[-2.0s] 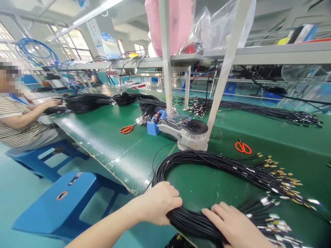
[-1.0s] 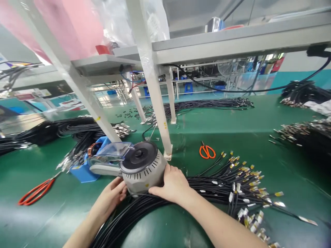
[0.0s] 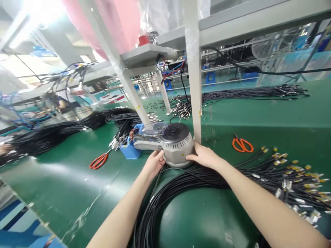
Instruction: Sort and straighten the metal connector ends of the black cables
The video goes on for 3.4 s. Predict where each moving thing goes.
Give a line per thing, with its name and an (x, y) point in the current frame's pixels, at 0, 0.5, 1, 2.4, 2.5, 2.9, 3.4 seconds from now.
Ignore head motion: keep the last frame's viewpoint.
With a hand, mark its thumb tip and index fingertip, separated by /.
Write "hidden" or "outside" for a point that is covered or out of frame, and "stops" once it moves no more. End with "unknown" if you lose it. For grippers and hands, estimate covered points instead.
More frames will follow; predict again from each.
bundle of black cables with metal connectors: (150, 210) (150, 210) (140, 205) (144, 220) stops
left hand: (165, 150)/(163, 152) (165, 210)/(163, 172) (159, 178)/(160, 161) (249, 197)/(243, 199) (244, 192)/(240, 197) (239, 193)/(237, 191) outside/(302, 236)
right hand: (186, 157)/(190, 147) outside/(217, 240) outside (307, 234)/(292, 232) (304, 240)/(287, 239) outside (317, 239)/(305, 237)

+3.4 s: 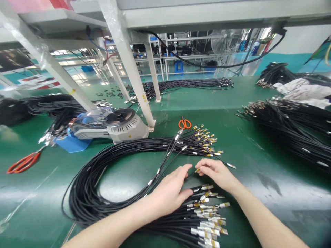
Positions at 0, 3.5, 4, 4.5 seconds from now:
single black cable with metal connector: hidden (59, 62) (167, 149) (138, 174)
left hand: (190, 189)/(193, 167) outside (119, 158)/(119, 151) (114, 174)/(123, 159)
right hand: (199, 167)/(196, 168) (159, 25)/(140, 13) unknown

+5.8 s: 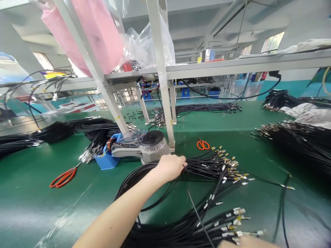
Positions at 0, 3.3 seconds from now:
single black cable with metal connector: (191, 200) outside
left hand: (184, 162)/(180, 163) (142, 186)/(146, 177)
right hand: outside (183, 233)/(171, 204)

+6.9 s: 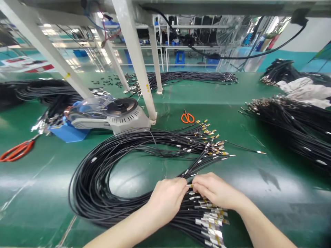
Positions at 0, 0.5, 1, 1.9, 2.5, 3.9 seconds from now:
bundle of black cables with metal connectors: (90, 183) (85, 185) (82, 187) (88, 188) (93, 199) (107, 181)
left hand: (185, 185)/(183, 194) (184, 192)/(180, 202) (184, 184)/(183, 195) (187, 189)/(183, 202) (185, 176)/(185, 185) (192, 157)/(194, 153)
right hand: (195, 184)/(198, 195) (191, 191)/(194, 201) (191, 183)/(195, 196) (192, 189)/(196, 200) (211, 174)/(204, 182) (211, 165)/(209, 168)

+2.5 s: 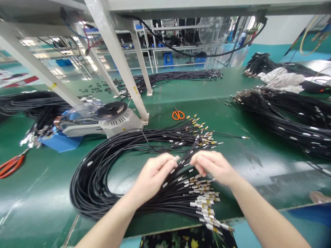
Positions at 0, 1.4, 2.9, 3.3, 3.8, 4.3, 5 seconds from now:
bundle of black cables with metal connectors: (90, 180) (95, 176) (100, 174) (101, 174) (97, 174) (98, 178) (101, 176)
left hand: (173, 161)/(175, 169) (182, 147)/(183, 144) (197, 160)/(196, 169) (196, 159)/(196, 168) (145, 124)/(151, 124) (180, 144)/(181, 136) (198, 172)/(196, 177)
right hand: (197, 158)/(193, 166) (199, 152)/(198, 155) (200, 160)/(205, 168) (199, 159)/(204, 167) (211, 166)/(206, 166) (197, 148)/(198, 151) (203, 163)/(206, 168)

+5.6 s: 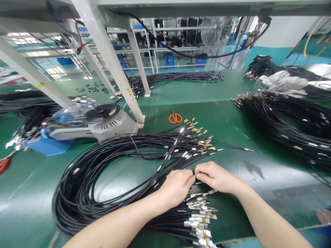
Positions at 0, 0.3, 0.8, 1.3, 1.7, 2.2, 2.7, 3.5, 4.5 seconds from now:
left hand: (194, 176)/(190, 187) (193, 175)/(190, 186) (191, 180)/(189, 183) (177, 192)/(175, 193) (181, 185)/(181, 191) (180, 184)/(178, 195) (183, 183)/(180, 195) (182, 185)/(182, 188) (187, 180)/(186, 189)
right hand: (197, 174)/(202, 181) (196, 174)/(202, 182) (198, 172)/(201, 178) (196, 187)/(193, 186) (189, 181)/(194, 188) (189, 179)/(195, 186) (189, 181)/(195, 188) (199, 179)/(197, 182) (194, 176)/(199, 183)

